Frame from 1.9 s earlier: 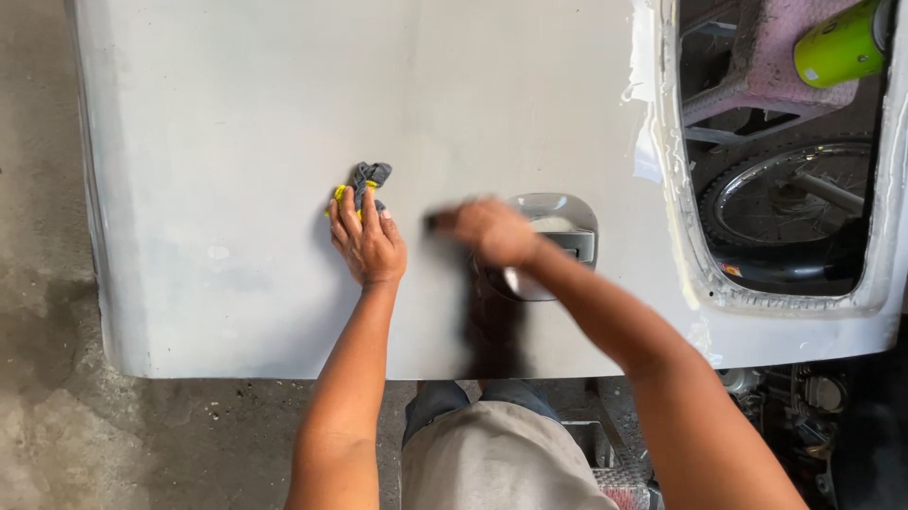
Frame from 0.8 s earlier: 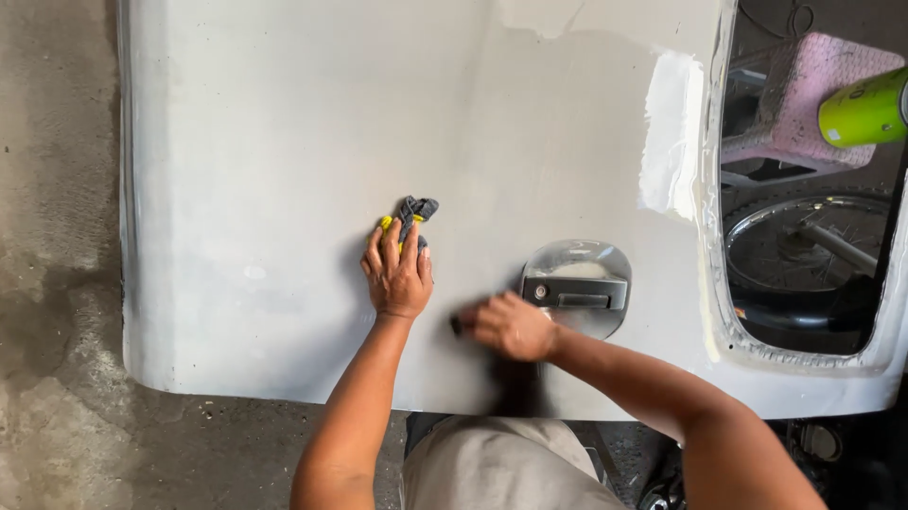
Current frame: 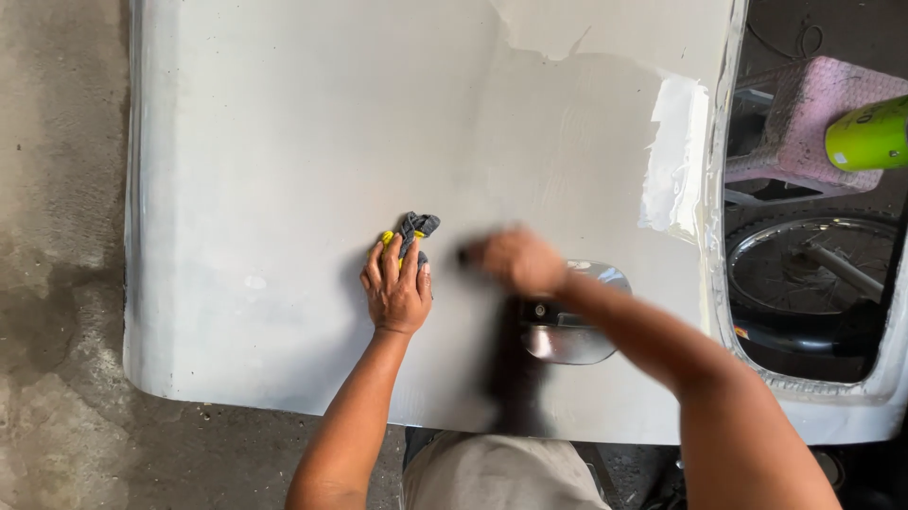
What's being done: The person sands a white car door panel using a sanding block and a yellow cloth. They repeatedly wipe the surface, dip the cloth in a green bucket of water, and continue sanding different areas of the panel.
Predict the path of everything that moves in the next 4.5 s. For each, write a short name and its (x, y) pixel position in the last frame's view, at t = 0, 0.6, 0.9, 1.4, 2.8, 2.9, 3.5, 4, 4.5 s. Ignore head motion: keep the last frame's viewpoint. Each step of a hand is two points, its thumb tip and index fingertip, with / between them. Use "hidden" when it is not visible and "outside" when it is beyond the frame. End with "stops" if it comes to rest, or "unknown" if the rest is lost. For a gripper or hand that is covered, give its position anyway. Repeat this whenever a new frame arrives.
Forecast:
dark sanding block: (472, 256) (470, 279) (510, 74) (539, 138) (475, 218) (444, 311) (445, 285) (506, 181) (596, 195)
right hand: (495, 267)/(475, 260) (500, 285)/(473, 277) (512, 99)/(505, 86) (550, 158)/(539, 145) (488, 240)/(477, 222) (460, 333)/(459, 326) (460, 304)/(455, 291) (508, 204)/(500, 187) (580, 207)/(578, 196)

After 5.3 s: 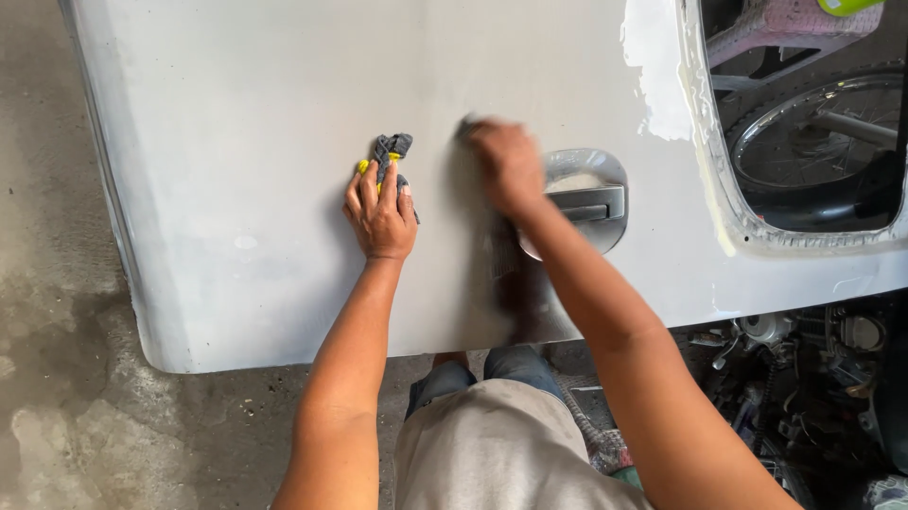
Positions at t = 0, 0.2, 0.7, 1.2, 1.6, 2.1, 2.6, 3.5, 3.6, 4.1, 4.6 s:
yellow and gray cloth: (384, 163) (390, 168) (379, 214) (484, 220) (294, 244) (286, 251) (280, 251) (283, 251) stops
dark sanding block: (471, 132) (422, 291) (430, 206) (552, 274) (481, 259) (455, 181) (461, 236) (425, 285) (480, 271) (440, 276) (424, 293)
left hand: (406, 191)/(393, 164) (407, 197)/(398, 169) (399, 249)/(389, 221) (514, 255)/(508, 223) (324, 265)/(300, 245) (325, 267)/(300, 250) (321, 266)/(295, 247) (322, 266)/(296, 245) (324, 267)/(299, 247) (327, 273)/(308, 250) (327, 267)/(308, 246)
right hand: (492, 157)/(471, 135) (444, 305)/(429, 294) (448, 228)/(435, 212) (560, 294)/(554, 280) (493, 275)/(485, 261) (466, 201)/(458, 191) (469, 250)/(463, 237) (439, 303)/(426, 287) (474, 293)/(468, 276) (448, 288)/(442, 277) (435, 308)/(427, 295)

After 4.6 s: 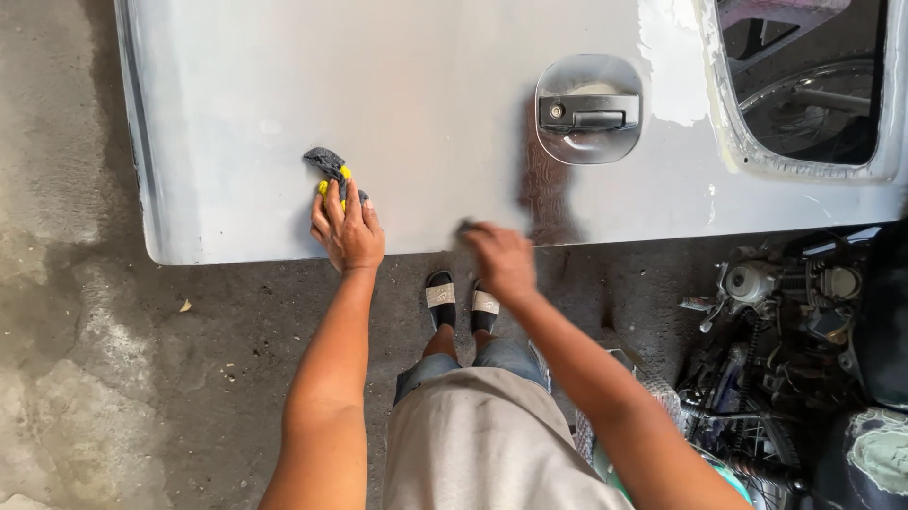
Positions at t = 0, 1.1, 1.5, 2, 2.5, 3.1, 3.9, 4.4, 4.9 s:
yellow and gray cloth: (332, 178) (332, 171) (346, 134) (335, 94) stops
dark sanding block: (468, 232) (408, 218) (403, 216) (409, 59) (433, 7) (411, 22) (417, 192) (409, 3) outside
left hand: (368, 204)/(351, 180) (368, 198)/(351, 172) (379, 162)/(364, 133) (372, 121)/(355, 90) stops
right hand: (478, 248)/(471, 234) (435, 231)/(411, 220) (430, 223)/(411, 222) (434, 87)/(418, 65) (442, 32)/(431, 14) (426, 59)/(414, 47) (463, 159)/(452, 164) (433, 42)/(421, 27) (419, 8)/outside

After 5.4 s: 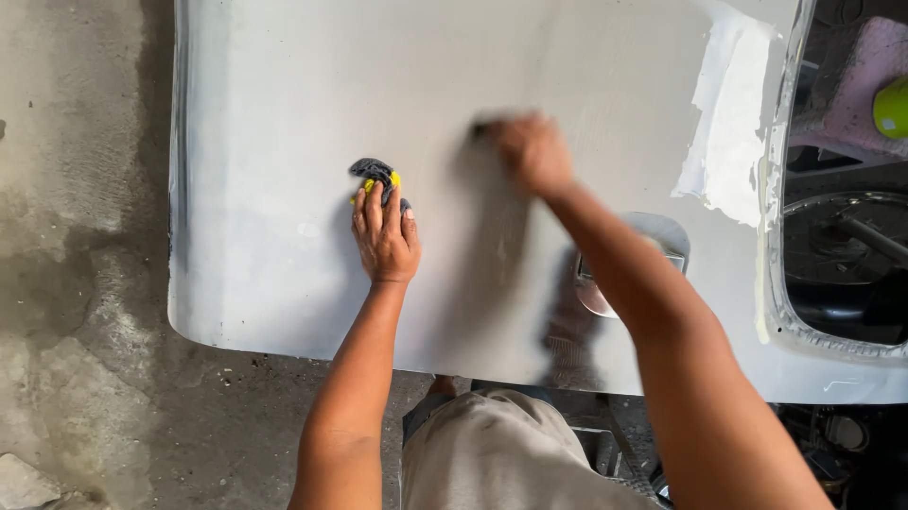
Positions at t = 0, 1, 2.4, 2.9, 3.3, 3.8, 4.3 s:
yellow and gray cloth: (377, 184) (381, 185) (381, 179) (410, 188) (404, 195) stops
dark sanding block: (484, 132) (464, 303) (499, 182) (475, 283) (492, 155) (492, 111) (456, 241)
left hand: (409, 212)/(396, 184) (412, 211)/(398, 185) (413, 210)/(399, 183) (430, 228)/(428, 196) (424, 231)/(422, 201) stops
right hand: (500, 164)/(478, 152) (472, 312)/(465, 294) (499, 218)/(496, 183) (487, 296)/(483, 265) (484, 190)/(488, 155) (483, 150)/(486, 113) (471, 272)/(451, 252)

